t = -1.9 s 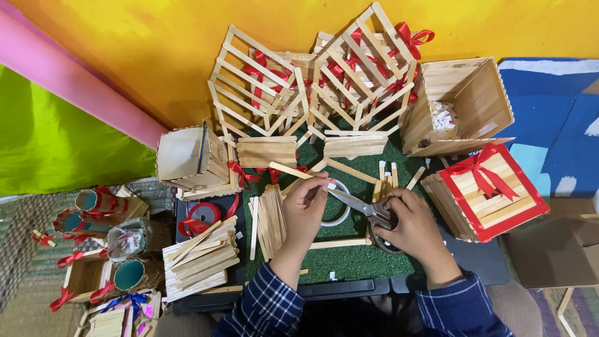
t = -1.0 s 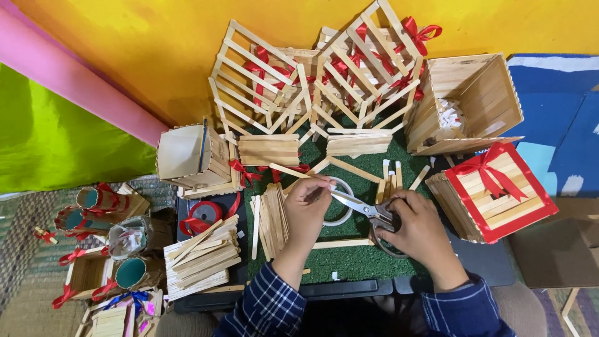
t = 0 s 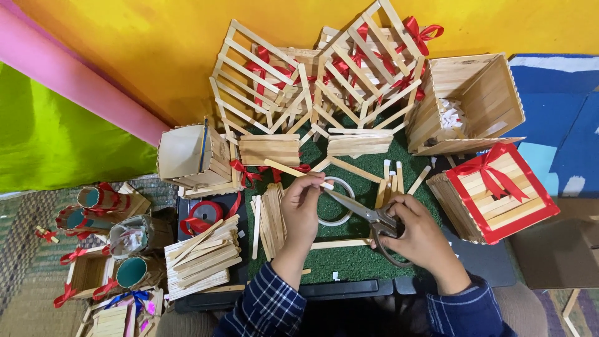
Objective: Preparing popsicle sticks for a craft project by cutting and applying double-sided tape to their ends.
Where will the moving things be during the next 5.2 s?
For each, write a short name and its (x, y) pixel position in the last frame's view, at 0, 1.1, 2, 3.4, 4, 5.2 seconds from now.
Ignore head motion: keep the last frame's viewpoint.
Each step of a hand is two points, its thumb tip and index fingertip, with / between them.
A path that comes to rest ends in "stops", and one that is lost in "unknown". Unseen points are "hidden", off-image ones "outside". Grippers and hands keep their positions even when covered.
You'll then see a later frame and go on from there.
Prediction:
metal scissors with dark handles: (373, 217) (393, 192) (411, 199) (388, 215) (409, 202) (424, 209)
roll of white double-sided tape: (331, 201) (331, 201) (332, 194) (340, 176) (324, 178) (326, 185)
wooden popsicle stick: (298, 174) (312, 171) (374, 207) stops
left hand: (318, 184)/(323, 183) (332, 189)/(338, 183) (344, 219)/(347, 200) (328, 197)/(339, 186) (338, 206)/(348, 189) (342, 202)/(350, 182)
right hand: (376, 244)/(389, 221) (396, 209)/(413, 196) (405, 208)/(424, 203) (379, 247)/(399, 223) (388, 223)/(417, 208) (404, 207)/(410, 204)

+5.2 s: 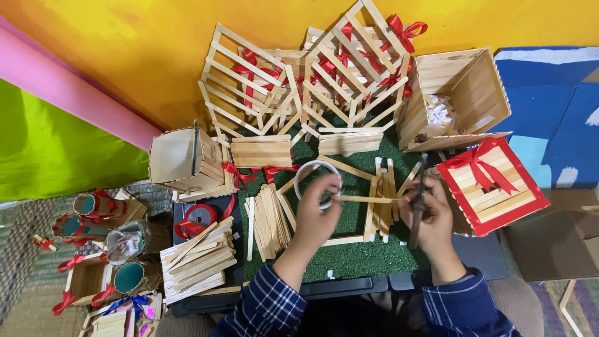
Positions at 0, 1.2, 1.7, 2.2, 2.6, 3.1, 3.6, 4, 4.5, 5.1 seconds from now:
metal scissors with dark handles: (417, 204) (376, 210) (375, 212) (375, 213) (374, 222) (412, 211) (412, 208) (396, 209) (377, 207) (378, 208)
roll of white double-sided tape: (317, 184) (317, 184) (317, 184) (317, 184) (317, 184) (317, 184) (318, 183) (319, 174) (318, 168) (329, 172)
wooden popsicle stick: (369, 199) (300, 180) (299, 181) (298, 181) (296, 180) (380, 201) (384, 204) (384, 204) hidden hidden
left hand: (335, 200)/(343, 180) (318, 183)/(324, 181) (320, 183)/(325, 182) (330, 188)/(325, 184) (324, 188)/(315, 179) (378, 228)/(377, 230) (346, 208)/(340, 196) (331, 196)/(330, 195) (314, 189)/(319, 188) (322, 196)/(326, 195)
right hand: (397, 203)/(403, 200) (385, 229)/(394, 210) (382, 233)/(394, 212) (380, 234)/(391, 212) (386, 240)/(392, 218) (402, 220)/(425, 211) (396, 227)/(424, 213) (381, 226)/(402, 214) (365, 241)/(387, 210) (365, 243)/(387, 210)

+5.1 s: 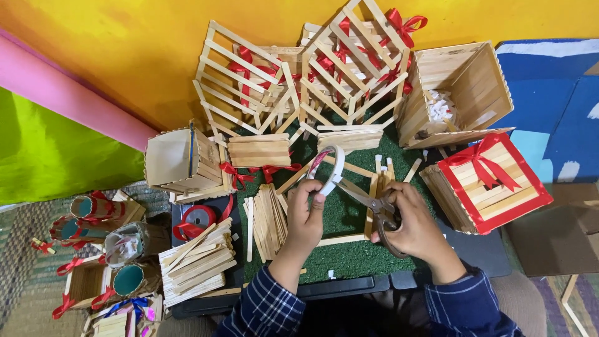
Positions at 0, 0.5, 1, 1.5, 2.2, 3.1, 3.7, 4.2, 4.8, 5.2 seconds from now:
metal scissors with dark handles: (376, 206) (375, 208) (398, 195) (389, 195) (384, 198) (385, 199) (385, 200) (384, 199) (380, 201) (374, 205)
roll of white double-sided tape: (326, 170) (325, 172) (324, 184) (326, 190) stops
wooden popsicle stick: hidden hidden hidden hidden hidden hidden hidden (258, 217) (315, 208) (305, 218)
left hand: (319, 196)/(323, 194) (321, 193)/(325, 192) (336, 198)/(335, 197) (304, 201)/(310, 192) (261, 215)/(248, 200) (253, 210)/(249, 217) (260, 205)/(254, 199) (265, 202)/(255, 195) (325, 190)/(323, 174) (322, 200)/(324, 186)
right hand: (364, 242)/(385, 207) (368, 237)/(388, 213) (382, 218)/(407, 202) (387, 212)/(403, 200) (387, 214)/(401, 200) (386, 209)/(403, 197) (387, 209)/(403, 201) (384, 211)/(402, 201) (383, 215)/(401, 202) (382, 219)/(395, 205)

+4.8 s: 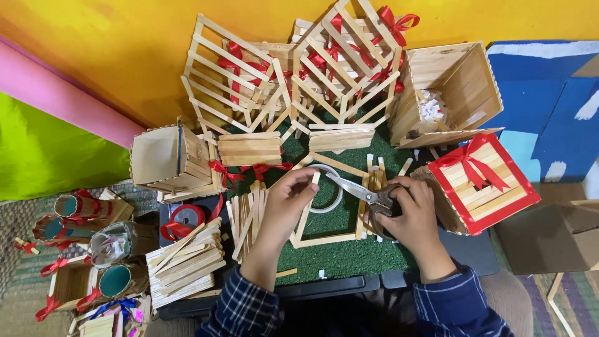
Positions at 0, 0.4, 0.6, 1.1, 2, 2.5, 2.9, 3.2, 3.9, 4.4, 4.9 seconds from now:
metal scissors with dark handles: (373, 198) (366, 203) (366, 203) (367, 203) (362, 213) (352, 226) stops
wooden popsicle stick: (307, 206) (298, 216) (296, 217) (299, 218) (297, 207) (318, 226) (327, 238) (327, 241) (326, 233) stops
left hand: (317, 188)/(315, 172) (314, 198)/(316, 184) (311, 197)/(315, 185) (309, 196)/(320, 193) (295, 184)/(300, 169) (322, 202)/(329, 184) (334, 217)/(345, 197) (334, 220)/(345, 199) (337, 223)/(343, 199) (338, 222)/(341, 208) (340, 223)/(342, 208)
right hand: (375, 213)/(393, 199) (374, 216)/(387, 203) (374, 215)/(386, 203) (373, 213)/(387, 204) (371, 228)/(379, 209) (362, 232)/(366, 216) (350, 202)/(344, 198) (351, 204)/(349, 202) (350, 213)/(348, 211) stops

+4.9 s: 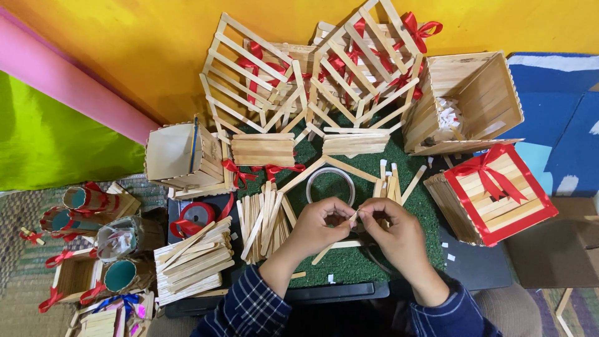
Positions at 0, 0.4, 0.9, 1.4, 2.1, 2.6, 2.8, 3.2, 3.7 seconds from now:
metal scissors with dark handles: (363, 233) (363, 233) (363, 233) (363, 233) (363, 233) (363, 233) (363, 233) (363, 229) (393, 220)
roll of white double-sided tape: (330, 191) (330, 191) (330, 191) (331, 191) (325, 179) (299, 172) (301, 173) (300, 172) (285, 169)
wooden popsicle stick: (335, 240) (335, 238) (358, 209) (381, 182) (387, 176) (359, 192) stops
left hand: (353, 226)/(355, 212) (354, 225)/(358, 218) (326, 206)/(339, 196) (345, 213)/(338, 198) (333, 195)/(334, 191) (292, 182)/(301, 179) (292, 181)/(303, 177) (296, 187)/(301, 178) (284, 189)/(286, 175)
right hand: (361, 215)/(362, 212) (362, 218)/(365, 211) (387, 207)/(395, 191) (422, 181)/(424, 178) (426, 182)/(424, 179) (389, 196)/(385, 188) (386, 196)/(381, 185) (379, 253)/(386, 225) (399, 239)/(414, 218)

